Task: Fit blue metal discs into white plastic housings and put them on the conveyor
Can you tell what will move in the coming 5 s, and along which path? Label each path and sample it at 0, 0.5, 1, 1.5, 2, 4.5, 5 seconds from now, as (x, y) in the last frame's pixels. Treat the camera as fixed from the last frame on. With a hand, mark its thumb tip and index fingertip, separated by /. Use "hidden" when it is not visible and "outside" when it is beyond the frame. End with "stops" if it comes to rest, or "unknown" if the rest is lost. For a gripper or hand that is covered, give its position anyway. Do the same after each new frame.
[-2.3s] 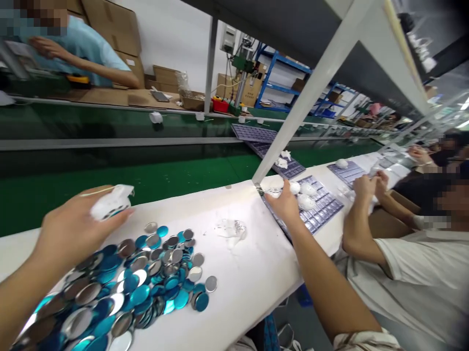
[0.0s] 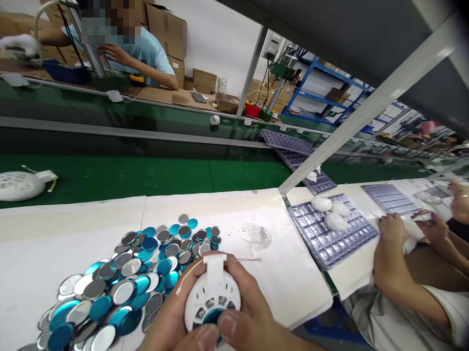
white plastic housing: (213, 304) (173, 254) (137, 208) (106, 168) (106, 168) hidden hidden
white plastic housing: (321, 204) (321, 204) (311, 213) (294, 228) (193, 264) (234, 318) (181, 230)
right hand: (226, 323)/(207, 259) (307, 201)/(306, 193) (317, 192)/(322, 186) (286, 234)/(309, 196) (238, 298)/(231, 288) outside/(222, 266) (288, 252)/(278, 227)

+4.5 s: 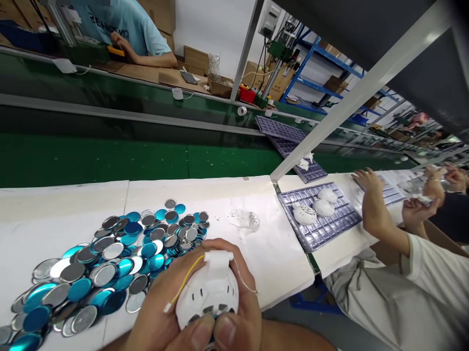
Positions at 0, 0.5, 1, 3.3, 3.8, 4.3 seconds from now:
white plastic housing: (208, 297) (154, 210) (125, 163) (125, 163) hidden hidden
white plastic housing: (304, 214) (304, 214) (308, 210) (193, 279) (138, 185) (108, 133)
right hand: (221, 335)/(202, 249) (270, 235)/(263, 212) (293, 213)/(319, 201) (207, 304)/(194, 246) (277, 226)/(261, 209) (291, 201)/(316, 190)

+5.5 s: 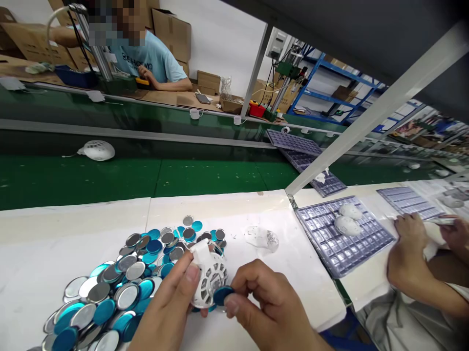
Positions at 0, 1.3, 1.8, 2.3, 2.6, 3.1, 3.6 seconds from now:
white plastic housing: (208, 278) (220, 301) (167, 239) (120, 185) stops
white plastic housing: (347, 226) (347, 226) (353, 221) (263, 281) (188, 273) (196, 279) (204, 282)
blue metal disc: (224, 295) (218, 313) hidden hidden hidden hidden hidden
blue metal disc: hidden hidden hidden hidden (227, 301) (239, 290) (244, 295)
left hand: (195, 263)/(203, 253) (197, 281)/(208, 256) unknown
right hand: (229, 305)/(234, 303) (242, 335)/(216, 263) (360, 216)/(369, 215) (258, 303)/(292, 248) (232, 300)/(228, 286) (236, 287)/(236, 289) (249, 295)/(238, 283)

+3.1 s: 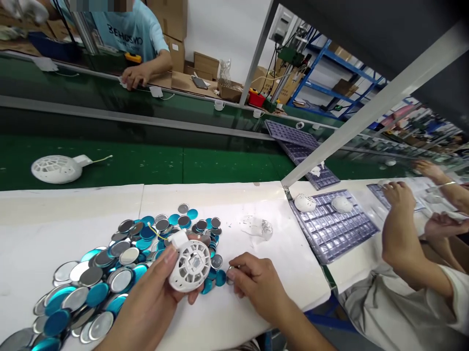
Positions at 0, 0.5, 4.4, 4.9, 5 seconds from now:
white plastic housing: (190, 265) (196, 270) (218, 312) (151, 250) (135, 235)
blue metal disc: (232, 275) (237, 280) (215, 331) hidden hidden
left hand: (178, 244)/(197, 239) (190, 258)/(200, 254) (209, 318)/(206, 252) unknown
right hand: (229, 272)/(229, 275) (242, 280)/(232, 269) outside/(219, 268) (304, 199)/(330, 191) (299, 196)/(326, 189)

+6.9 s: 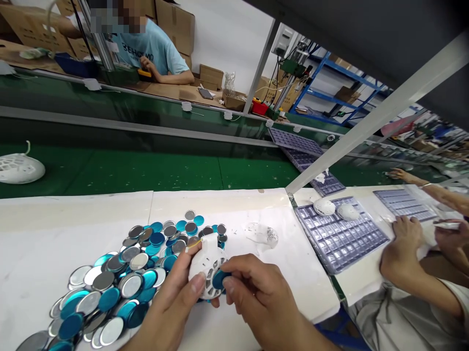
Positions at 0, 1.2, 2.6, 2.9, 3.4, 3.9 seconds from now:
white plastic housing: (207, 270) (227, 312) (212, 319) (219, 333) (224, 335) (223, 325)
blue metal disc: (221, 280) (228, 339) (218, 336) outside outside (225, 350)
right hand: (225, 284)/(218, 278) (238, 350)/(220, 254) outside/(222, 250) outside/(219, 262) outside/(210, 280) outside/(224, 272)

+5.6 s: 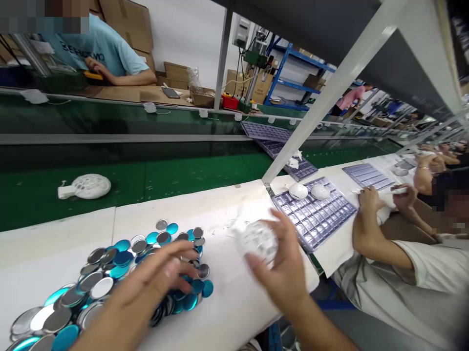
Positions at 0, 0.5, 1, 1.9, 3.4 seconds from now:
white plastic housing: (258, 242) (152, 270) (168, 276) (165, 304) (88, 198)
white plastic housing: hidden hidden hidden (276, 208) (204, 260)
blue metal disc: hidden hidden (190, 289) (176, 312) hidden
left hand: (172, 255)/(181, 239) (142, 251)/(169, 250) (156, 265)/(171, 247) (177, 312)/(180, 262) (179, 261)/(192, 249)
right hand: (247, 253)/(269, 212) (207, 270)/(200, 273) (195, 298)/(190, 288) (169, 320)/(170, 271) (212, 280)/(237, 228)

